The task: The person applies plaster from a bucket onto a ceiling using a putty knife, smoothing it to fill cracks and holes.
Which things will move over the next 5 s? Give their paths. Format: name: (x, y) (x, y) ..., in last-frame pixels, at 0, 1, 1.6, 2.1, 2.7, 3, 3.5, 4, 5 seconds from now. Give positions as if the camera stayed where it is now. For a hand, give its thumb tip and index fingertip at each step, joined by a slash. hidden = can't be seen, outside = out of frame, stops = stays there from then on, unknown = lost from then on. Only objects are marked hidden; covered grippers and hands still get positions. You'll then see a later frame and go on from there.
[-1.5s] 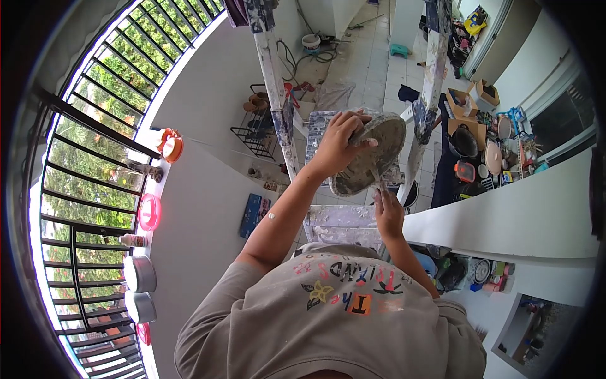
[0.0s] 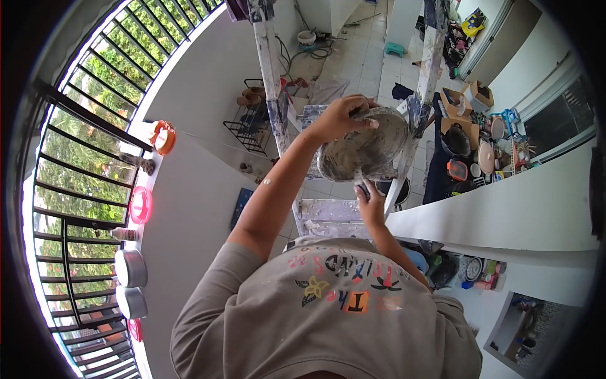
round plaster bucket: (363, 145) (340, 138) (348, 133) (355, 137) (342, 151) (350, 151) (359, 145) (349, 146) (331, 137)
putty knife: (360, 180) (355, 166) (380, 153) (375, 170) (377, 168) (381, 171) (338, 189) (389, 158) (363, 162)
left hand: (376, 129)/(361, 117) (318, 107)/(319, 100) (351, 97)/(339, 96) (340, 149)/(325, 134) (362, 135)/(380, 90) (387, 139)/(411, 99) (392, 135)/(411, 97) (372, 103)/(369, 82) (326, 74)/(328, 85)
right hand: (357, 189)/(362, 177) (357, 175)/(358, 168) (389, 168)/(392, 155) (378, 181)/(378, 172) (384, 183)/(386, 175) (385, 185)/(386, 179) (339, 197)/(341, 187) (388, 171)/(391, 160) (362, 170)/(367, 163)

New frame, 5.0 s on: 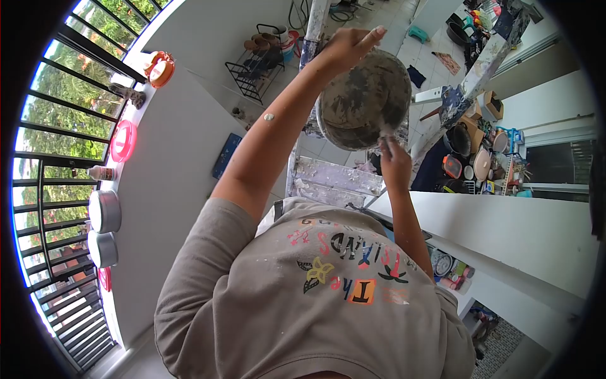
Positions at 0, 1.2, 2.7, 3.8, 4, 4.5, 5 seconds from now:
round plaster bucket: (365, 99) (382, 97) (375, 141) (363, 127) (361, 123) (370, 130) (367, 138)
putty knife: (385, 135) (397, 141) (377, 171) (397, 142) (402, 139) (412, 139) (405, 136)
left hand: (382, 32)/(375, 45) (371, 79)/(345, 61) (414, 123)/(423, 112) (404, 93)/(404, 82) (388, 78)/(389, 68) (358, 81)/(356, 78) (331, 99)/(339, 89)
right hand: (383, 142)/(388, 137) (392, 142)/(400, 135) (375, 182)/(379, 170) (397, 155)/(399, 150) (401, 153)/(404, 146) (415, 159)/(422, 148) (410, 157)/(416, 147)

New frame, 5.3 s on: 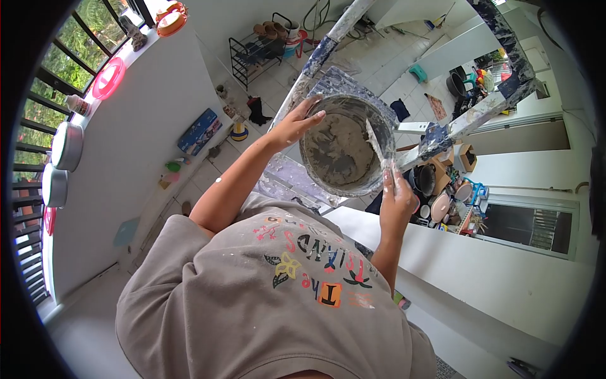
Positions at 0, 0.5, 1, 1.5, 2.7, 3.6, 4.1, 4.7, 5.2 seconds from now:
round plaster bucket: (347, 145) (346, 148) (349, 147) (350, 146) (364, 146) (365, 145) (362, 143) (362, 145) (370, 150)
putty knife: (380, 153) (370, 194) (374, 213) (407, 226) (402, 196) (394, 170) (375, 160) (386, 181) (387, 172)
left hand: (326, 115)/(319, 97) (321, 106)/(326, 96) (326, 106)/(335, 96) (329, 102)/(335, 95) (378, 94)/(371, 86) (387, 95)/(374, 96) (371, 92)/(361, 100) (368, 97)/(361, 100) (379, 113)/(376, 108)
right hand: (386, 173)/(394, 166) (367, 219)/(371, 213) (371, 241)/(374, 234) (394, 245)/(397, 233) (407, 216)/(413, 205) (383, 183)/(391, 178) (368, 177)/(373, 171) (391, 189)/(395, 185) (384, 173)/(390, 165)

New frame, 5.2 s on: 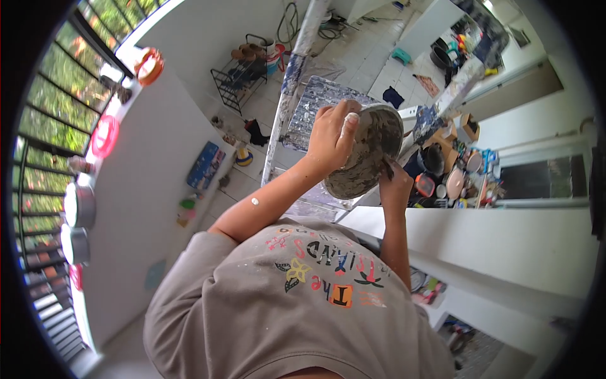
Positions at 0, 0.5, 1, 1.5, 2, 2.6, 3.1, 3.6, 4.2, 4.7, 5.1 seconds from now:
round plaster bucket: (364, 150) (369, 136) (346, 133) stops
putty knife: (386, 166) (382, 160) (365, 156) (374, 148) (377, 150) (362, 158) (362, 144) (359, 146) (352, 148) (359, 134) (362, 140)
left hand: (357, 115)/(356, 110) (368, 126)/(358, 96) (307, 110)/(299, 97) (301, 89)/(302, 88) (309, 79)/(306, 74) (310, 74)/(284, 56) (315, 81)/(284, 66) (312, 79)/(285, 73) (312, 77)/(287, 73) (312, 72)/(288, 71) (312, 71)/(288, 69)
right hand: (384, 168)/(387, 159) (382, 170)/(386, 155) (369, 166)/(376, 157) (376, 158)/(384, 150) (378, 160)/(387, 152) (351, 157)/(363, 150) (352, 147)/(363, 138) (352, 147)/(359, 141) (344, 146)/(349, 140) (363, 145)/(367, 130) (368, 153)/(367, 137)

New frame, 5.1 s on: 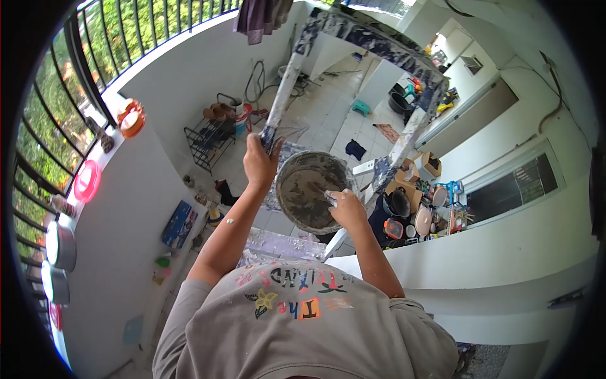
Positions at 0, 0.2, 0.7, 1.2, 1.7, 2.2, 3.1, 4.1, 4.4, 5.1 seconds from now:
putty knife: (328, 196) (331, 199) (333, 199) (331, 209) (345, 204) (393, 237) hidden hidden hidden hidden
right hand: (333, 207)/(331, 193) (339, 206)/(332, 194) (338, 205)/(332, 195) (342, 220)/(334, 205) (338, 238)/(343, 225) (373, 264)/(387, 258) unknown

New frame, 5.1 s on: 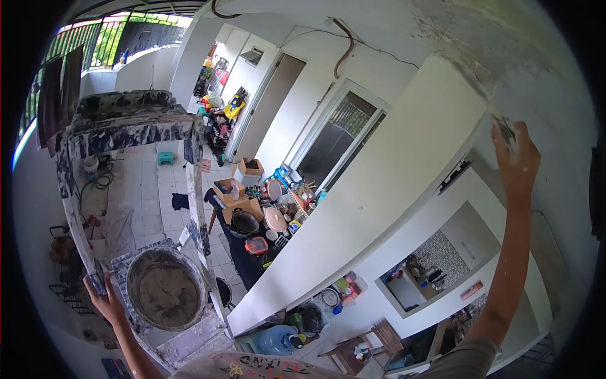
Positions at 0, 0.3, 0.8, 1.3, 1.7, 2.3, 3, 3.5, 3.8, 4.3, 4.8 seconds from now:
putty knife: (495, 112) (467, 68) (507, 133) (514, 113) (503, 127) (514, 184) (242, 321) (203, 299) (224, 288) (208, 305) (207, 281)
left hand: (102, 276)/(89, 272) (101, 276)/(91, 273) (102, 276)/(92, 273) (102, 276)/(91, 273) (101, 275)/(89, 271) (102, 274)/(94, 273) (105, 275)/(97, 279) (104, 276)/(98, 281) (105, 275)/(100, 280) (103, 275)/(97, 278) (102, 277)/(95, 274)
right hand: (494, 126)/(508, 122) (469, 78)/(485, 74) (506, 142)/(519, 145) (507, 122)/(521, 126) (505, 141)/(519, 141) (512, 204)/(528, 203) (254, 338)/(263, 335) (215, 316)/(227, 315) (235, 306)/(245, 306) (221, 318)/(236, 313) (219, 294)/(230, 290)

